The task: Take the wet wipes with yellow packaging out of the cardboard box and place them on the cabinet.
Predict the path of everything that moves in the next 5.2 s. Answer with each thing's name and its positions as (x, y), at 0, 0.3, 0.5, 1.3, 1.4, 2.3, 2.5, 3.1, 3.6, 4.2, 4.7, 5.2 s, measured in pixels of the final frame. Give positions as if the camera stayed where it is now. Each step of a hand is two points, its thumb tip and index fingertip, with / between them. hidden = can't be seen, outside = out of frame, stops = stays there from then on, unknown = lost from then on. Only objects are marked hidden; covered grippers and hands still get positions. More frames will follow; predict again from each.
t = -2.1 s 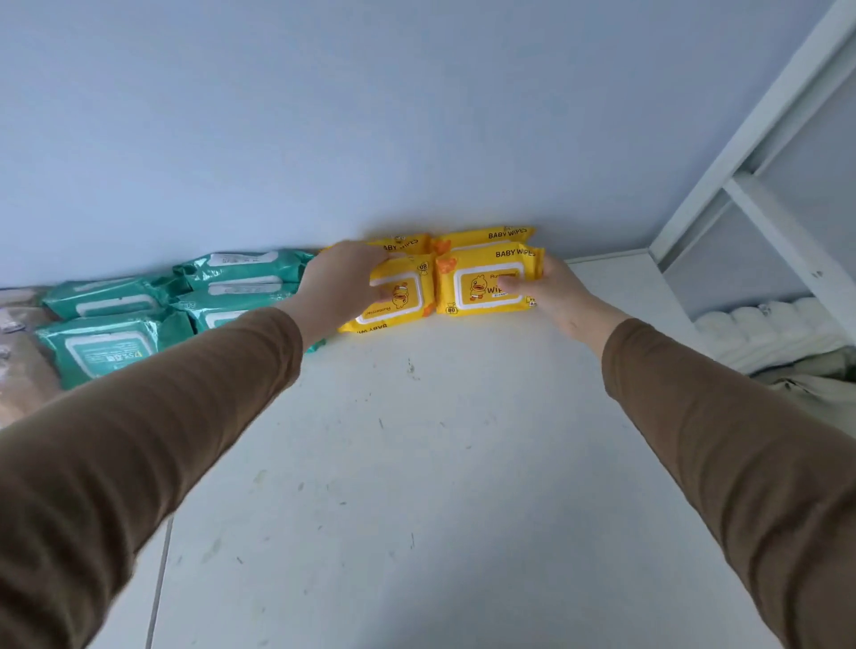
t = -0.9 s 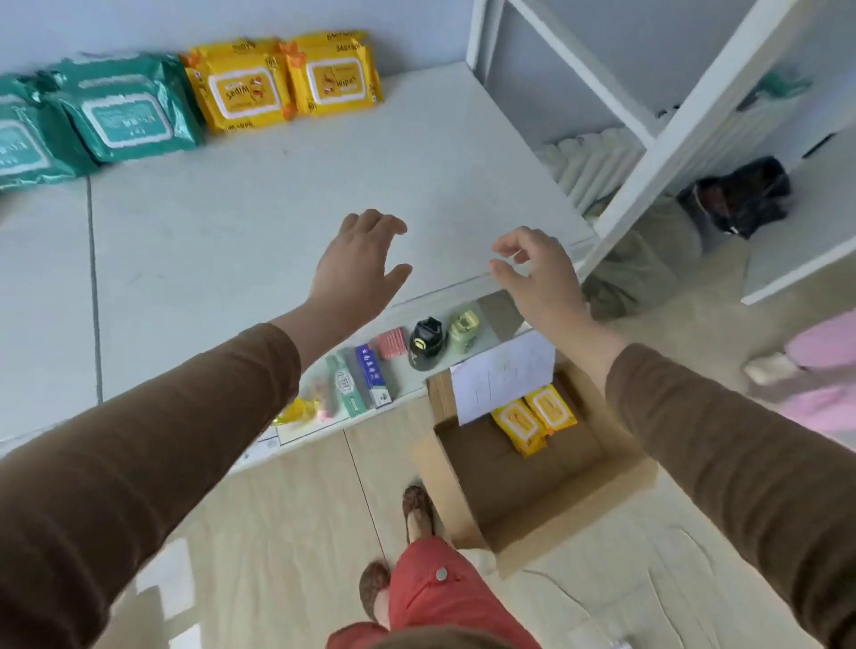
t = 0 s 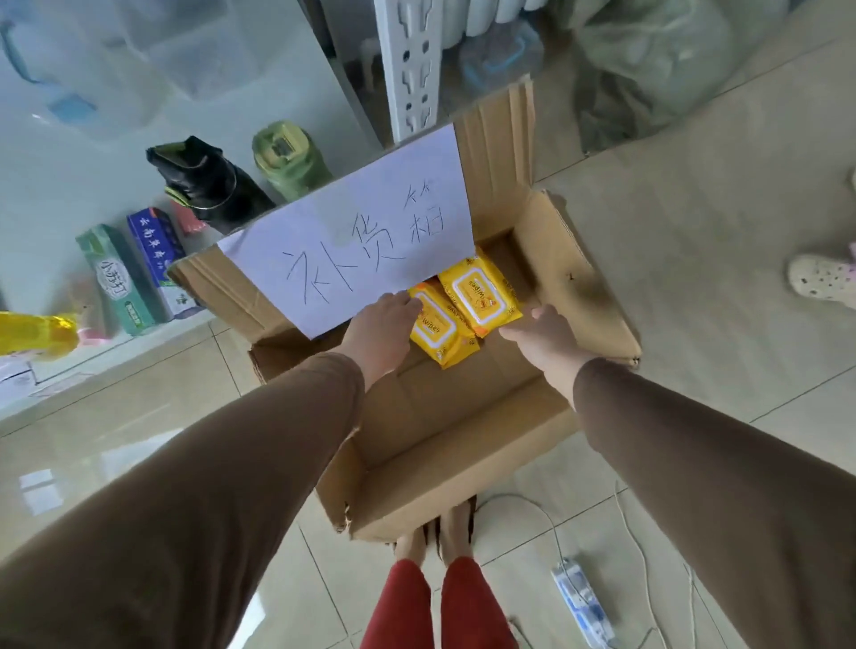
yellow wet wipes pack: (432, 324) (441, 329) (435, 333) (58, 363) outside hidden hidden hidden hidden hidden hidden hidden
yellow wet wipes pack: (479, 293) (475, 288) (472, 288) (216, 292) outside hidden hidden outside hidden hidden hidden hidden
left hand: (397, 339)/(415, 308) (408, 321)/(435, 297) (400, 336)/(422, 303) outside outside unknown
right hand: (504, 327)/(528, 315) (471, 303)/(510, 292) (466, 312)/(502, 295) (287, 359)/(319, 302) outside unknown

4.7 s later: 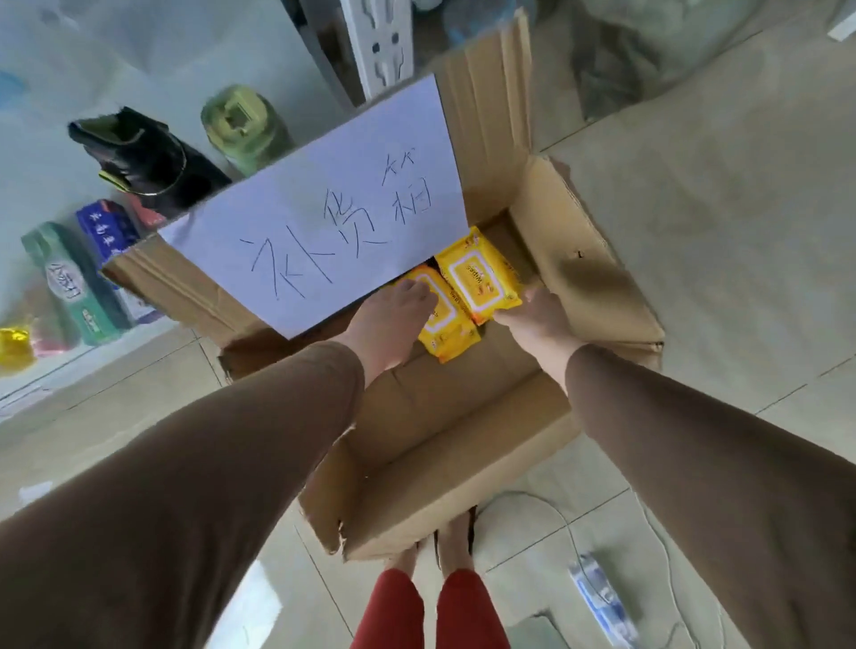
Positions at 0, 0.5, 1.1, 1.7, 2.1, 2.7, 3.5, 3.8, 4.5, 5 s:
yellow wet wipes pack: (439, 314) (436, 326) (274, 425) hidden hidden hidden hidden hidden hidden hidden
yellow wet wipes pack: (479, 277) (468, 276) (401, 330) hidden hidden hidden hidden hidden hidden hidden
left hand: (404, 329)/(429, 299) (407, 340)/(423, 299) (240, 482)/(206, 425) unknown
right hand: (491, 311)/(517, 299) (466, 308)/(488, 296) (411, 403)/(461, 333) unknown

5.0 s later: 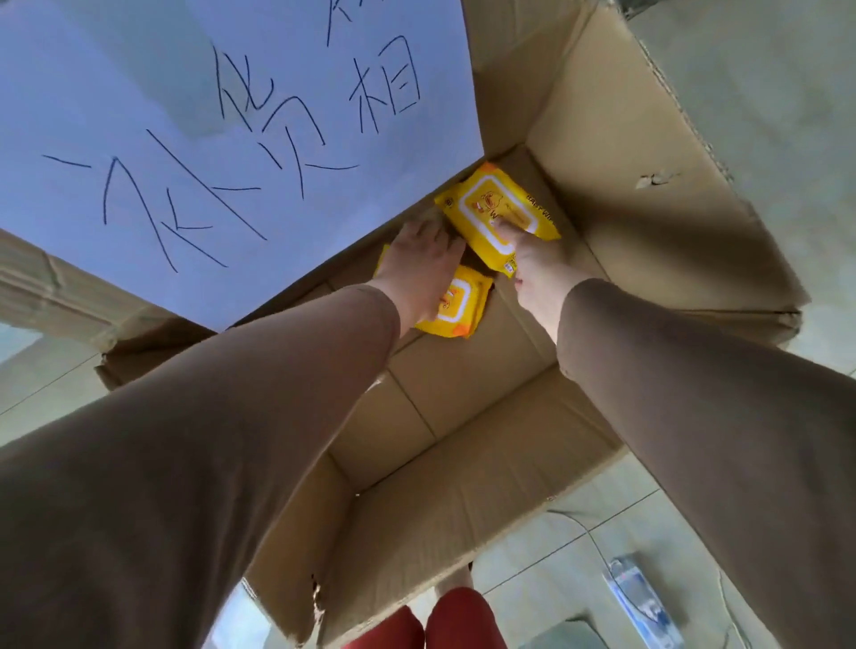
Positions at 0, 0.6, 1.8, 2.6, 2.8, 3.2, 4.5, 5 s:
yellow wet wipes pack: (444, 294) (202, 507) hidden hidden hidden hidden hidden hidden
yellow wet wipes pack: (495, 215) (607, 365) hidden hidden hidden hidden hidden hidden
left hand: (430, 302)/(442, 254) (99, 637)/(73, 423) unknown
right hand: (490, 222)/(509, 235) (539, 436)/(626, 304) unknown

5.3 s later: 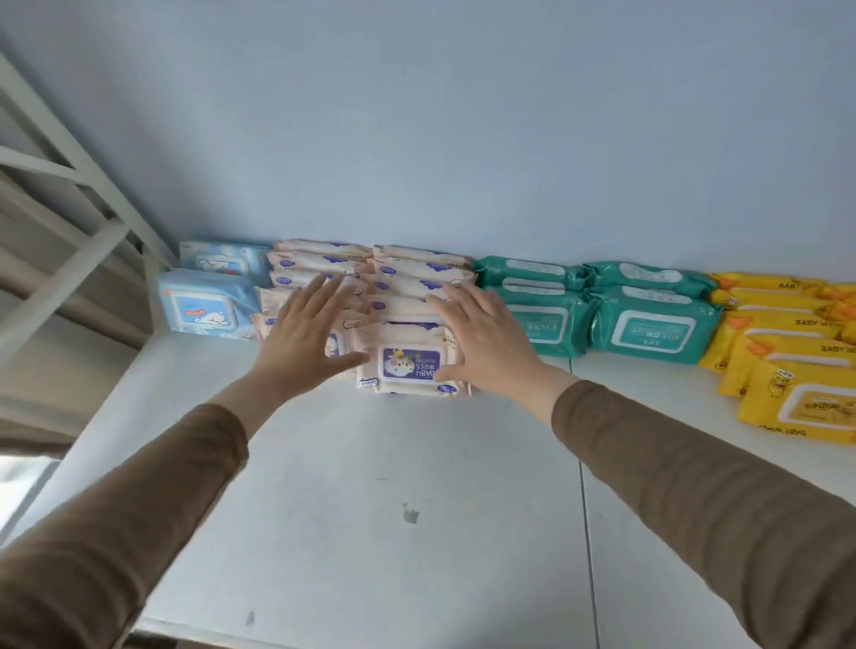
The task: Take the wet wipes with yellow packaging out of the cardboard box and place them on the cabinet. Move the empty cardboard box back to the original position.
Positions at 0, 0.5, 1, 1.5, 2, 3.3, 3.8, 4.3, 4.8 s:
left hand: (368, 357)/(351, 285) (311, 370)/(328, 299) (259, 367)/(245, 293) (228, 325)/(233, 254) (268, 356)/(273, 294) outside outside outside outside
right hand: (433, 376)/(435, 295) (402, 369)/(397, 300) (388, 380)/(393, 299) (407, 366)/(402, 283) (445, 402)/(451, 336) outside outside outside outside

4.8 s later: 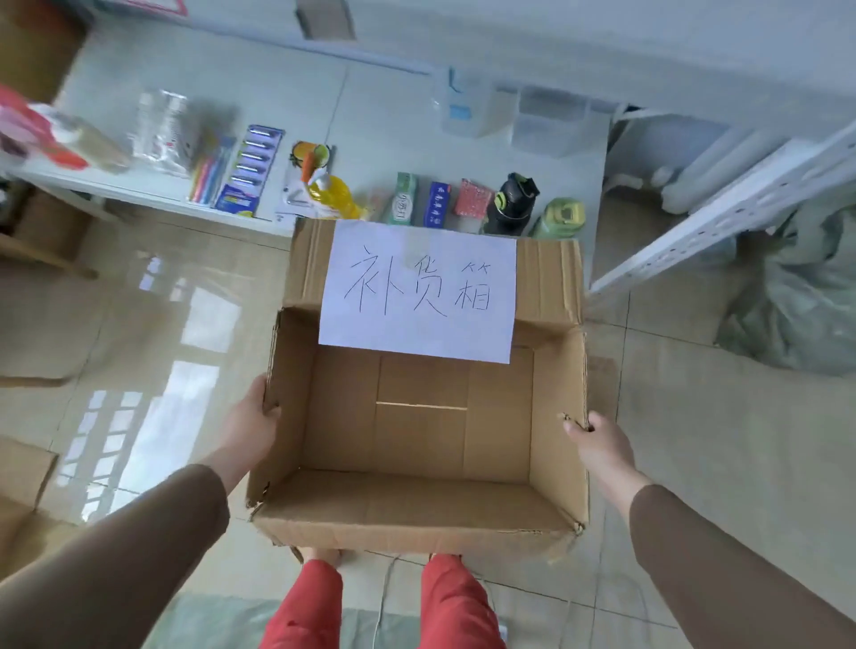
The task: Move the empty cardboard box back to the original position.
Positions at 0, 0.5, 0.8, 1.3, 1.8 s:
cardboard box with paper sign: (423, 408) (53, 391) outside outside outside
left hand: (272, 407)/(275, 382) outside outside outside outside
right hand: (570, 422)/(590, 433) (184, 313)/(228, 308) outside outside outside

